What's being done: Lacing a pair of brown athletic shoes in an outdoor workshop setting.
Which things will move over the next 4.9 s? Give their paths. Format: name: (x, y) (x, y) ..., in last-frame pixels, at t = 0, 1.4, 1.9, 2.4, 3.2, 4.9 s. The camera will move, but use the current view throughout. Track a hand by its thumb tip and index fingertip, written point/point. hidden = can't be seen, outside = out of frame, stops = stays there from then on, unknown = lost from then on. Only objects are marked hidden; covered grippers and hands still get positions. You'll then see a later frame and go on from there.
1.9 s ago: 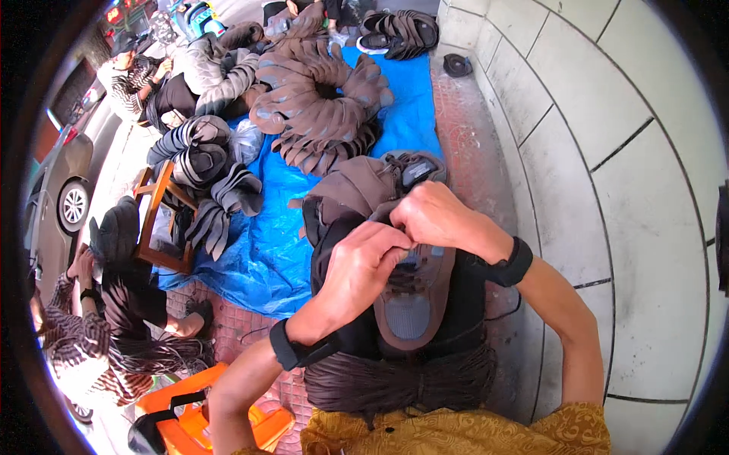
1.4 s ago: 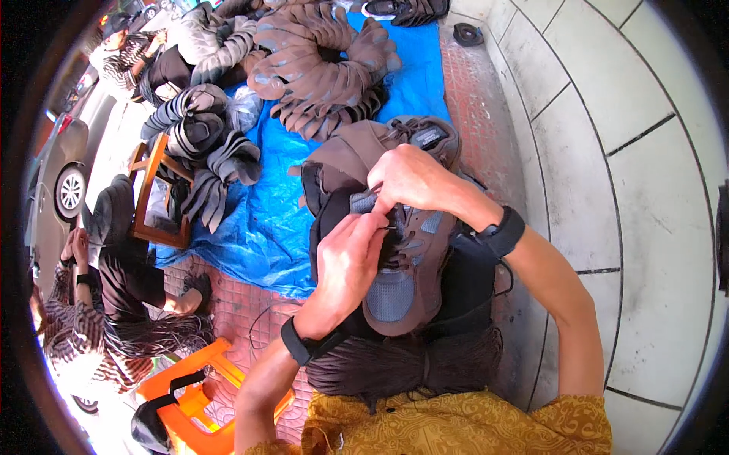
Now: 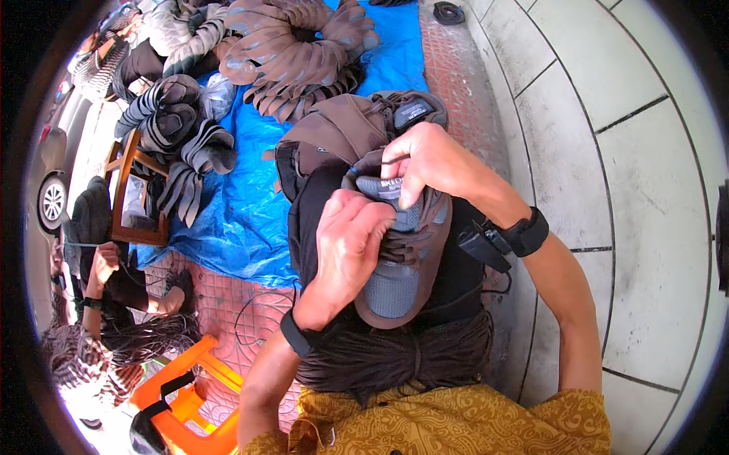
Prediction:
brown and grey athletic shoe: (401, 241) (400, 248) (406, 234) (401, 238) (396, 236) (404, 215)
brown shoelace: (399, 237) (404, 249) (412, 239) (411, 238) (391, 247) (456, 231)
left hand: (384, 219)/(387, 213) (388, 223)/(387, 221) (402, 215)/(397, 206) (403, 214)/(413, 162) (390, 218)/(410, 181) (541, 299)/(543, 290)
right hand: (403, 204)/(390, 180) (399, 202)/(387, 181) (420, 188)/(399, 175) (424, 194)/(405, 169) (403, 229)/(406, 224) (531, 373)/(536, 349)

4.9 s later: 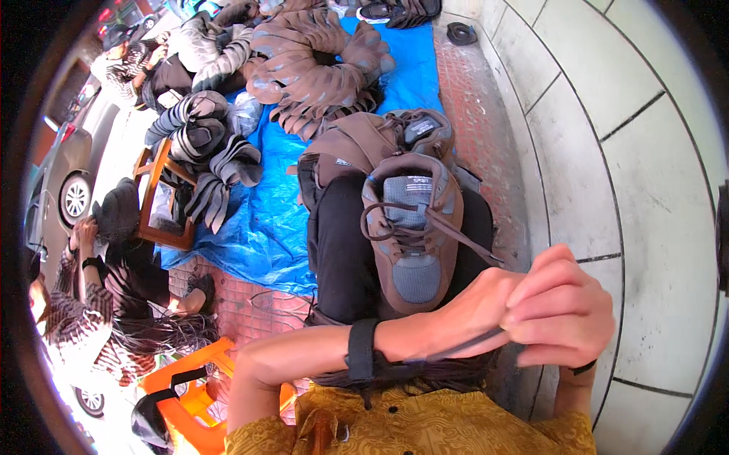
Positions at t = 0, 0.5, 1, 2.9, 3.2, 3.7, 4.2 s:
brown shoelace: (439, 227) hidden hidden (385, 229) (387, 236) (386, 236) (394, 237)
left hand: (527, 291)/(529, 283) (539, 264)/(530, 249) (459, 229)/(457, 217) (381, 196)/(385, 196) (384, 196)/(390, 196) (383, 195)/(391, 195) (383, 218)/(397, 193)
right hand: (514, 358)/(511, 326) (526, 289)/(534, 282) unknown

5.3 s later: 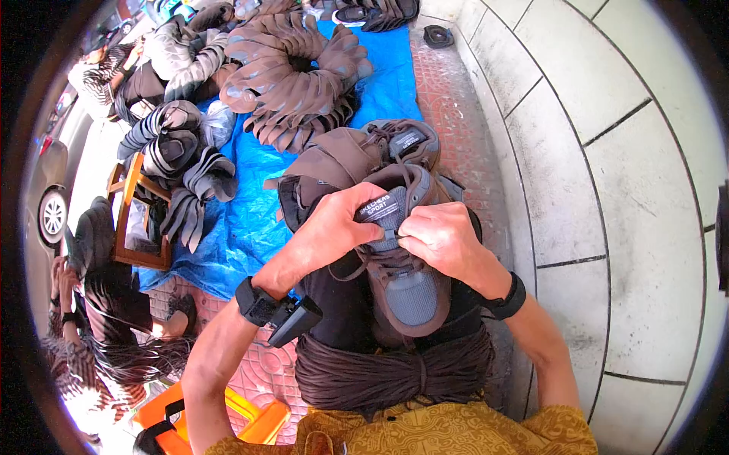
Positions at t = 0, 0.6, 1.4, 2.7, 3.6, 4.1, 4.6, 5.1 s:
brown and grey athletic shoe: (404, 250) (406, 251) (407, 250) (422, 261) (409, 258) (414, 260) (408, 250) (408, 250)
brown shoelace: (390, 255) (386, 257) (386, 257) (411, 244) (392, 255) (399, 257) (408, 242) (409, 239)
left hand: (378, 231)/(386, 203) (378, 218)/(389, 206) (385, 213)/(392, 202) (394, 238)/(409, 222) (371, 246)/(375, 235) (374, 246)/(378, 235) (261, 229)/(272, 223) (167, 244)/(176, 236)
right hand: (401, 240)/(408, 234) (404, 237)/(407, 236) (399, 231)/(405, 229) (343, 150)/(345, 152) (408, 208)/(395, 195) (426, 199)/(430, 194) (526, 165)/(527, 160) (549, 177)/(549, 177)

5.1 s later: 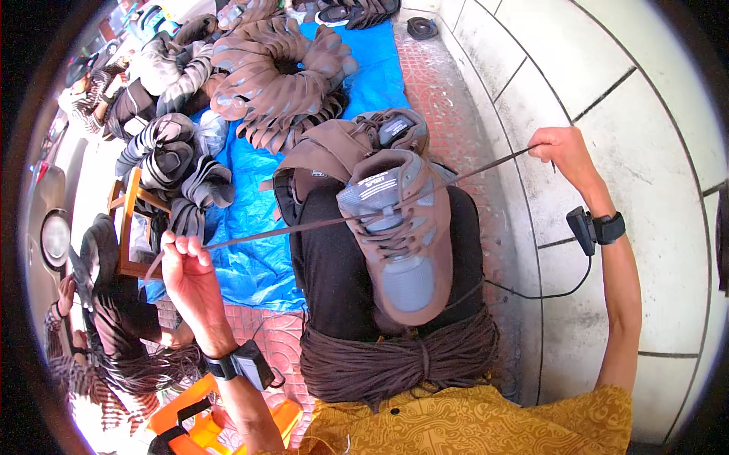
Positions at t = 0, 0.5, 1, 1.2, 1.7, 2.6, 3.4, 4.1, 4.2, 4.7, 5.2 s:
brown shoelace: (393, 222) (394, 218) (383, 227) (381, 231) (378, 236) (384, 240) (390, 236) (382, 234) (384, 238) (376, 242) (378, 248)
left hand: (165, 249)/(173, 241) (177, 253)/(184, 244) (142, 232)/(151, 219) (134, 202)/(145, 184) (175, 259)/(181, 250) (368, 187)/(368, 180) (185, 189)/(200, 184) (178, 216)/(186, 209) (240, 213)/(243, 204) (347, 227)/(344, 222) (353, 240)/(353, 225)
right hand: (534, 151)/(535, 152) (551, 151)/(551, 153) (557, 158)/(553, 158) (612, 164)/(604, 192) (548, 141)/(551, 161) (387, 201)/(395, 193) (553, 148)/(542, 135) (594, 166)/(588, 142) (547, 171)/(540, 148) (380, 222)/(369, 209) (374, 233)/(366, 222)

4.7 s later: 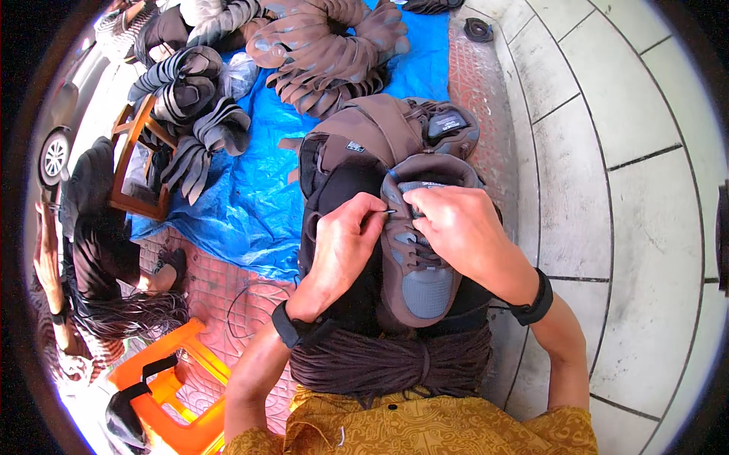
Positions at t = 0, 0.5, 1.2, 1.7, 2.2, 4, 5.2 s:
brown and grey athletic shoe: (421, 239) (422, 243) (410, 240) (386, 240) (407, 241) (441, 245) (462, 156)
brown shoelace: (410, 239) (412, 247) (401, 247) (377, 243) hidden hidden hidden
left hand: (381, 214)/(380, 208) (385, 230)/(391, 215) (375, 209)/(361, 203) (352, 208)/(345, 206) (382, 220)/(377, 207) (458, 221)/(460, 216) (452, 142)/(458, 152)
right hand: (422, 220)/(415, 203) (413, 230)/(408, 216) (443, 275)/(440, 264) (417, 244)/(417, 229) (441, 238)/(436, 230) (479, 228)/(482, 221) (466, 184)/(464, 175)

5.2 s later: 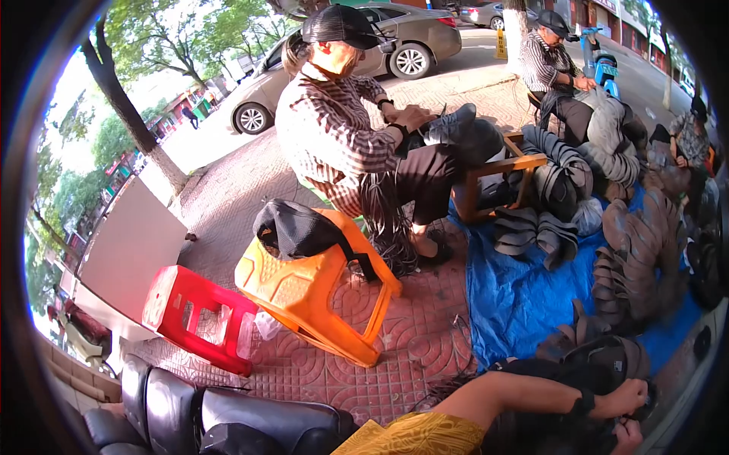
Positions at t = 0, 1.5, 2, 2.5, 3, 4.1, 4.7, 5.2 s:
brown and grey athletic shoe: (632, 409) (592, 441) (592, 444) (587, 430) (586, 433) (593, 441) stops
brown shoelace: hidden (610, 433) (604, 439) (650, 410) (640, 421) (608, 421) (596, 437) (606, 432)
left hand: (641, 397)/(637, 404) (613, 426)/(616, 422) (599, 439)/(611, 433) outside outside (638, 378)/(629, 394) (626, 398)/(628, 404) (618, 421)/(618, 416)
right hand: (621, 423)/(624, 419) (621, 430)/(625, 425) (619, 432)/(622, 427) (683, 380)/(683, 375) (664, 395)/(661, 390) (686, 378)/(684, 386) (620, 403)/(638, 377) (630, 415)/(631, 411)

